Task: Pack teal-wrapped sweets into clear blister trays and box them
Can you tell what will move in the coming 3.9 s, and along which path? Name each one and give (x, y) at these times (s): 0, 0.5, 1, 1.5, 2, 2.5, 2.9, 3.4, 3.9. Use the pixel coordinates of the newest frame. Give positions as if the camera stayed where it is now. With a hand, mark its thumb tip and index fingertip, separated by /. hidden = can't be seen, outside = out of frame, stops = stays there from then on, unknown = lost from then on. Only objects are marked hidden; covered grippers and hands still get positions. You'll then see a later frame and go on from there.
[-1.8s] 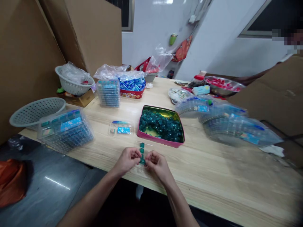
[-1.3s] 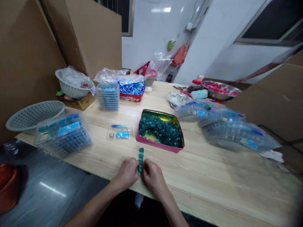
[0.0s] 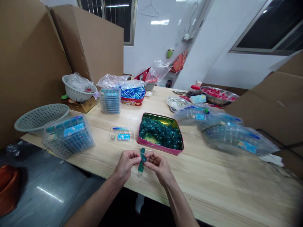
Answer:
clear blister tray: (143, 164) (143, 164) (142, 165) (141, 163) (136, 177) (135, 174) (143, 155) (121, 133) (123, 134)
teal-wrapped sweet: (141, 169) (141, 169) (141, 169) (137, 173) (132, 177) (138, 164) (144, 151) (124, 130) (125, 132)
teal-wrapped sweet: (143, 158) (142, 177) (139, 175) (134, 179) (128, 184) (139, 167) (149, 151) (129, 131) hidden
left hand: (142, 159)/(141, 160) (136, 175)/(138, 177) (135, 174)/(136, 177) (147, 194)/(145, 173) (122, 195)/(130, 190) (126, 188)/(128, 175) (130, 160)/(125, 149) (110, 132)/(109, 125) (113, 131)/(114, 127)
right hand: (144, 162)/(145, 157) (144, 174)/(147, 174) (147, 174)/(143, 176) (142, 160)/(139, 152) (147, 169)/(142, 166) (139, 191)/(132, 187) (151, 153)/(147, 146) (129, 125)/(128, 126) unknown

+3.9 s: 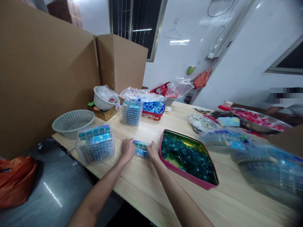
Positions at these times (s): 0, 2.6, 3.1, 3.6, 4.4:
stack of filled blister packs: (96, 144) hidden (131, 112) stops
stack of clear trays with pens: (219, 141) (219, 141) (219, 141) (216, 139) (193, 132)

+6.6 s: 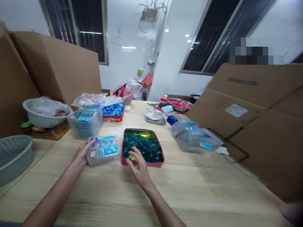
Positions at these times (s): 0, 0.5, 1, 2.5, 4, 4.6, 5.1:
spare clear blister trays: hidden hidden (216, 167) (159, 183) (156, 186) stops
teal-wrapped sweet: hidden hidden hidden hidden (131, 187) (129, 173) (128, 173)
left hand: (96, 140)/(96, 140) (112, 156)/(109, 141) (148, 176)/(150, 158) (127, 217)/(133, 210) (128, 185)/(129, 189) (124, 171)/(127, 174) (124, 173)/(128, 175)
right hand: (127, 159)/(127, 152) (145, 168)/(144, 163) (202, 176)/(202, 170) (157, 165)/(155, 164) (133, 188)/(135, 185) (134, 173)/(130, 173) (134, 157)/(128, 159)

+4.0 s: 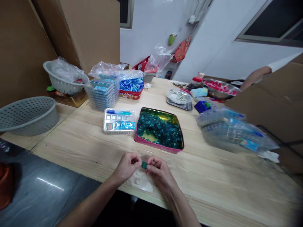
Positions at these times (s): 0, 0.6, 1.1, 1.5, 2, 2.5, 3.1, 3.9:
teal-wrapped sweet: (144, 165) (142, 150) stops
teal-wrapped sweet: hidden hidden (148, 136) (152, 137) (147, 152) (143, 151) (143, 155) (140, 155)
left hand: (141, 162)/(141, 165) (137, 148)/(140, 150) (137, 150)/(141, 152) (139, 147)/(143, 148) (148, 153)/(147, 149) (142, 153)/(140, 154) (143, 157)/(141, 158) (135, 154)/(137, 157)
right hand: (146, 166)/(148, 164) (147, 152)/(143, 150) (151, 137)/(143, 138) (151, 138)/(151, 138) (148, 152)/(150, 151) (145, 152)/(149, 151) (144, 156)/(147, 154) (144, 154)/(144, 154)

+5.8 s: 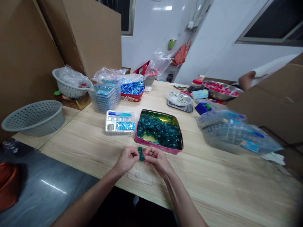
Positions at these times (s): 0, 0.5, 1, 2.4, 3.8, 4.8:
teal-wrapped sweet: hidden hidden hidden (144, 152) (138, 164) (137, 166)
left hand: (138, 157)/(139, 159) (135, 158)/(137, 161) (140, 160)/(142, 161) (145, 154)/(143, 152) (133, 164)/(138, 165) (136, 161)/(138, 163)
right hand: (143, 158)/(146, 155) (145, 158)/(142, 158) (159, 141)/(155, 141) (146, 153)/(147, 153) (142, 163)/(143, 164) (145, 132)/(142, 132)

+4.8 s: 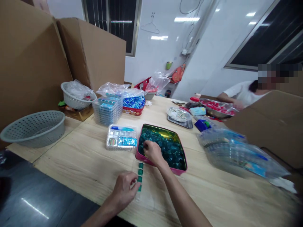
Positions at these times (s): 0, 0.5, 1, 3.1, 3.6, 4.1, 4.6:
clear blister tray: (142, 185) (142, 185) (142, 185) (136, 178) (125, 138) (122, 135) (110, 142)
clear tray with pen and blue card: (122, 136) (122, 136) (122, 136) (122, 136) (122, 136) (122, 136) (108, 145)
teal-wrapped sweet: (141, 165) (141, 165) (141, 165) (122, 171) (117, 132) (113, 131) (98, 140)
teal-wrapped sweet: (140, 172) (140, 172) (140, 172) (129, 174) (122, 133) (118, 131) (102, 139)
teal-wrapped sweet: (140, 179) hidden hidden (136, 176) (127, 134) (123, 132) (108, 137)
teal-wrapped sweet: (139, 188) (139, 188) (139, 188) (145, 180) (131, 135) (127, 132) (112, 135)
teal-wrapped sweet: (144, 146) (144, 170) (142, 182) (153, 184) (136, 136) (132, 133) (118, 134)
left hand: (137, 182)/(139, 184) (140, 172)/(144, 172) (142, 182)/(139, 178) (120, 181)/(119, 163) (112, 137)/(113, 134) (108, 135)/(110, 134) (96, 144)/(97, 142)
right hand: (147, 149)/(144, 148) (145, 175)/(146, 171) (145, 184)/(147, 183) unknown

